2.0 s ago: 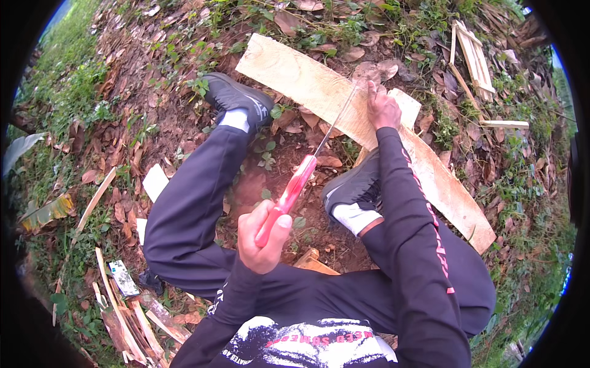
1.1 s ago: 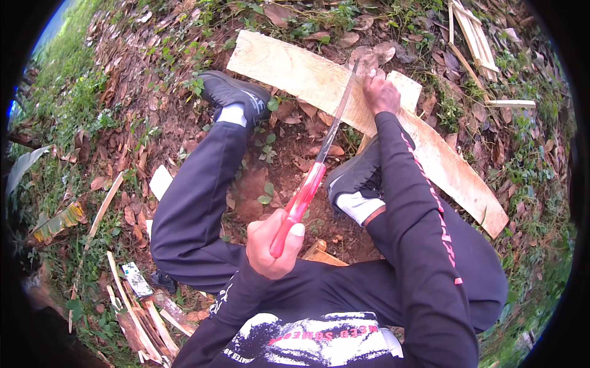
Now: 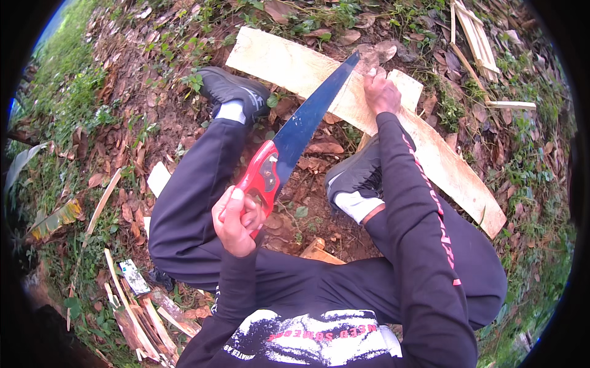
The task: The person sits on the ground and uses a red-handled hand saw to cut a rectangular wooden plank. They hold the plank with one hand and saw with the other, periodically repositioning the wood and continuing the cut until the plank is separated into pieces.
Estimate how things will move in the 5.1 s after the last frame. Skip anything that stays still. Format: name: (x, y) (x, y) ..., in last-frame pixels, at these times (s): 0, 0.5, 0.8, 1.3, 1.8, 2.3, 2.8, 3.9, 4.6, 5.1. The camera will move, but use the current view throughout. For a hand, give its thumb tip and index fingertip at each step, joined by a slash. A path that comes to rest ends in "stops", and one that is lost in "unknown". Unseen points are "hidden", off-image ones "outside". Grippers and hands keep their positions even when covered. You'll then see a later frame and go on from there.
red-handled hand saw: (285, 149) (306, 164) (312, 166) (317, 164) (312, 180) (312, 190) (320, 151) (332, 184) (340, 151) (327, 197)
long wooden plank: (372, 109) (370, 109) (371, 110) (367, 114) (365, 121) (366, 122) (368, 118) (370, 123) (370, 122) (374, 125)
left hand: (237, 190)/(249, 206) (285, 226)/(278, 226) (291, 231)/(283, 230) (294, 216)/(297, 226) (298, 236)/(299, 240) (305, 250)/(302, 247) (310, 199)/(308, 212) (322, 231)/(319, 242) (329, 191)/(329, 205) (306, 243)/(308, 254)
right hand: (371, 73)/(375, 84) (371, 72)/(373, 85) (371, 71)/(374, 85) (368, 76)/(371, 90) (364, 81)/(371, 94) (359, 82)/(367, 96) (367, 81)/(371, 99) (370, 83)/(374, 97) (369, 81)/(370, 96) (375, 84)/(376, 97)

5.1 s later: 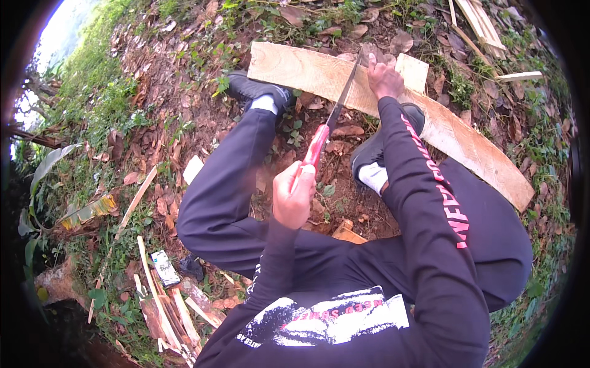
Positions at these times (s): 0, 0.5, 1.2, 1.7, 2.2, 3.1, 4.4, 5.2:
red-handled hand saw: (325, 129) (347, 127) (349, 75) (346, 94) (354, 80) (344, 79) (342, 94) (322, 114)
long wooden plank: (380, 96) (394, 103) (386, 85) (384, 94) (384, 89) (380, 91) (377, 93) (382, 94)
left hand: (311, 169)/(314, 183) (344, 175)/(338, 180) (339, 106)/(341, 119) (337, 138)/(340, 150) (351, 114)/(353, 124) (335, 105)/(337, 120) (336, 132)/(340, 144) (312, 154)/(315, 167)
right hand: (373, 58)/(379, 72) (382, 61)/(385, 70) (372, 46)/(381, 64) (372, 53)/(378, 73) (373, 52)/(379, 73) (370, 48)/(377, 66) (370, 53)/(378, 71) (375, 57)/(380, 71)

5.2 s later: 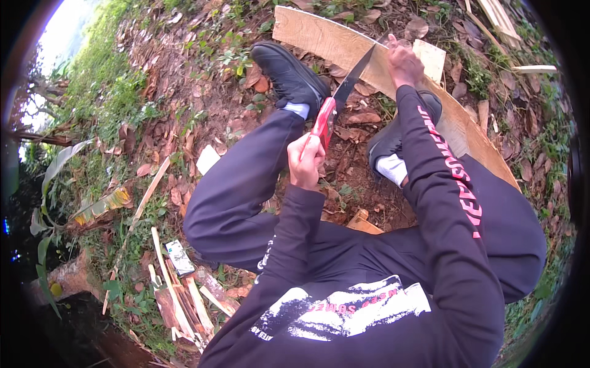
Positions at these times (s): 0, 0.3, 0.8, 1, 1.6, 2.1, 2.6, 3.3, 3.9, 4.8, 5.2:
red-handled hand saw: (336, 101) (350, 108) (341, 57) (356, 17) outside (346, 77) (345, 118) (296, 192) (169, 78) (207, 160) (207, 160)
long wooden plank: (398, 78) (393, 79) (397, 75) (403, 74) (411, 78) (418, 80) (406, 80) (411, 82) (405, 77) outside (455, 74)
left hand: (326, 144)/(330, 157) (340, 160)/(343, 168) (332, 57)/(328, 84) outside outside (331, 100)/(329, 92) (333, 158)/(333, 158) (257, 239)/(261, 218) (162, 119)/(155, 112) outside outside
right hand: (389, 39)/(395, 54) (383, 37)/(390, 54) (382, 35)/(389, 52) (388, 36)/(391, 46) (382, 46)/(385, 50) (396, 32)/(397, 46) (385, 31)/(392, 49) (387, 36)/(393, 53) (383, 31)/(394, 48) (470, 14)/(462, 48) (517, 140)/(515, 127)

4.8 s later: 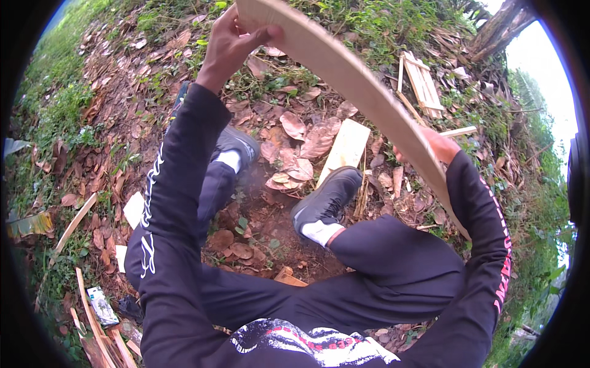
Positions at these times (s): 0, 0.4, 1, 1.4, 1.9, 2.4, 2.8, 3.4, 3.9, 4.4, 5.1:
long wooden plank: (373, 99) (387, 160) (364, 182) (358, 183) (369, 192) (369, 193) (363, 189) (388, 210) (422, 197) (405, 171) (368, 219)
left hand: (268, 30)/(262, 12) (265, 76)/(263, 66) (252, 123)/(246, 122) (252, 125)/(245, 122) (256, 146)/(243, 142) (257, 158)/(235, 157) (255, 165)/(236, 169) (320, 197)/(288, 205) (345, 82)/(289, 84) (299, 50)/(284, 69) (250, 109)/(255, 105)
right hand: (408, 118)/(395, 140) (428, 197)/(427, 188) (400, 198)/(408, 194) (400, 197)/(405, 194) (402, 200)/(410, 193) (401, 194)/(412, 187) (399, 191)/(410, 185) (398, 192)/(406, 190) (450, 193)/(450, 204) (438, 184)/(446, 196) (413, 233)/(408, 223)

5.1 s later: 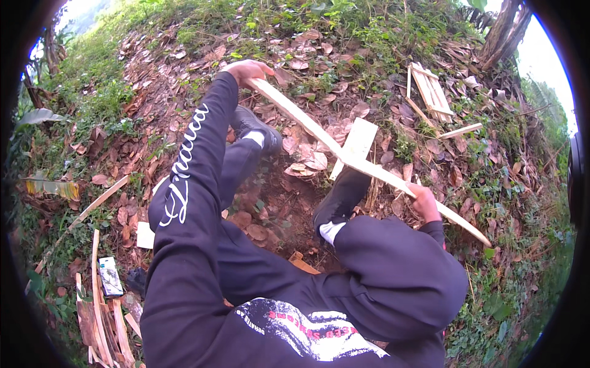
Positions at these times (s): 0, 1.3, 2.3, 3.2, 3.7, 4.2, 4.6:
long wooden plank: (364, 166) (399, 144) (441, 167) stops
short wooden board: hidden hidden (357, 118) (362, 143) (366, 163) (338, 152) (322, 138)
left hand: (267, 77)/(271, 77) (282, 120)/(251, 124) (308, 137)/(318, 134) (349, 151)/(345, 152) (157, 57)/(156, 59) (195, 168)/(187, 159) (186, 173)/(184, 164)
right hand: (415, 193)/(409, 182) (433, 177)/(434, 173) (399, 107)/(383, 100) (370, 174)/(372, 151) (391, 184)/(395, 162) (399, 116)/(399, 97) (324, 157)/(330, 128)

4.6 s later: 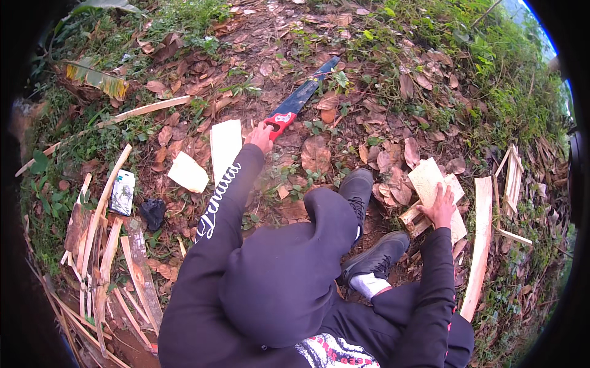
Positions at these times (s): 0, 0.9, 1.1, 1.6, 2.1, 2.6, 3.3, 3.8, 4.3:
red-handled hand saw: (294, 103) (289, 75) (282, 43) outside outside (297, 64) (393, 159) (385, 171) (385, 175)
short wooden board: (435, 195) (439, 210) (447, 224) (445, 248) (437, 251) (457, 204) (470, 183) stops
left hand: (269, 141)/(272, 129) (288, 99)/(285, 111) (270, 91)/(270, 116) unknown
right hand: (421, 208)/(441, 184) (419, 217)/(444, 196) (428, 231)/(449, 207) (451, 219)/(466, 206) (463, 221)/(479, 207) (455, 197)/(468, 183) (475, 179)/(481, 173) (463, 151)/(461, 159) (464, 153)/(462, 158)

